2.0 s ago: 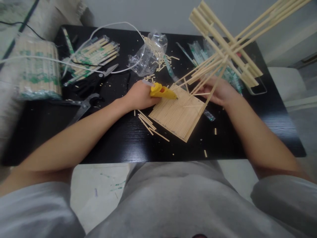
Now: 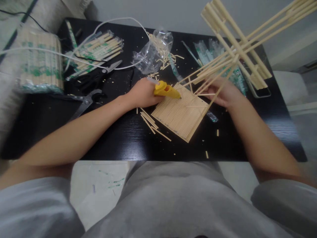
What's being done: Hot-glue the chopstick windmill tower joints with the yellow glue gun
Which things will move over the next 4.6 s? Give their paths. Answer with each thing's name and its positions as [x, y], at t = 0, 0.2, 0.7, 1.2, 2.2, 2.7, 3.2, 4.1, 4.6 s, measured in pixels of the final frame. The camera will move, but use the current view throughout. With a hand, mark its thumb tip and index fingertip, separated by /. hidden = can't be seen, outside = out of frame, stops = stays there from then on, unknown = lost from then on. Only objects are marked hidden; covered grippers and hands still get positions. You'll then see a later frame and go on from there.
right hand: [200, 79]/[202, 79] [200, 79]/[203, 79] [199, 78]/[202, 80] [198, 79]/[200, 81] [195, 74]/[200, 78] [196, 77]/[197, 79] [196, 73]/[202, 79] [199, 79]/[202, 80] [199, 78]/[205, 81]

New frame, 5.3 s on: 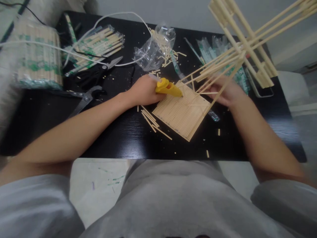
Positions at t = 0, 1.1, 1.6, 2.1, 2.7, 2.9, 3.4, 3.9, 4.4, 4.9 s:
right hand: [203, 78]/[204, 77] [203, 77]/[205, 78] [203, 78]/[206, 79] [201, 76]/[205, 78] [200, 76]/[204, 78] [198, 71]/[203, 75] stops

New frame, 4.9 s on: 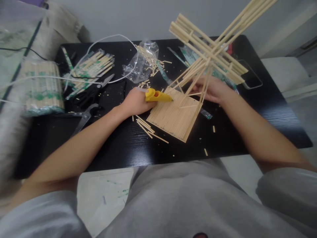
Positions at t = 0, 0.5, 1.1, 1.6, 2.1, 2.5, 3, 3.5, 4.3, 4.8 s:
right hand: [186, 74]/[191, 80] [185, 76]/[192, 80] [185, 78]/[192, 80] [185, 76]/[189, 77] [188, 79]/[192, 80] [188, 79]/[193, 81] [188, 79]/[192, 81] [187, 78]/[193, 81] [188, 79]/[192, 80] [192, 80]/[193, 82]

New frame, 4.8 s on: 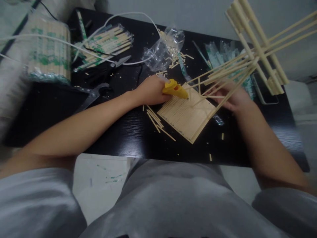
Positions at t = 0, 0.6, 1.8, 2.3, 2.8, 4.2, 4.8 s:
yellow hot glue gun: [174, 89] [174, 90] [174, 90] [174, 92] [168, 92] [165, 91] [165, 92]
left hand: [167, 96]/[169, 93] [168, 96]/[168, 93] [167, 97]/[167, 94] [166, 97]/[166, 95] [164, 96]/[159, 95] [161, 94]/[157, 95] [161, 95]/[159, 96]
right hand: [209, 82]/[211, 83] [209, 81]/[211, 82] [209, 81]/[211, 83] [204, 82]/[208, 84] [202, 82]/[203, 84] [216, 76]/[207, 86] [208, 80]/[205, 83]

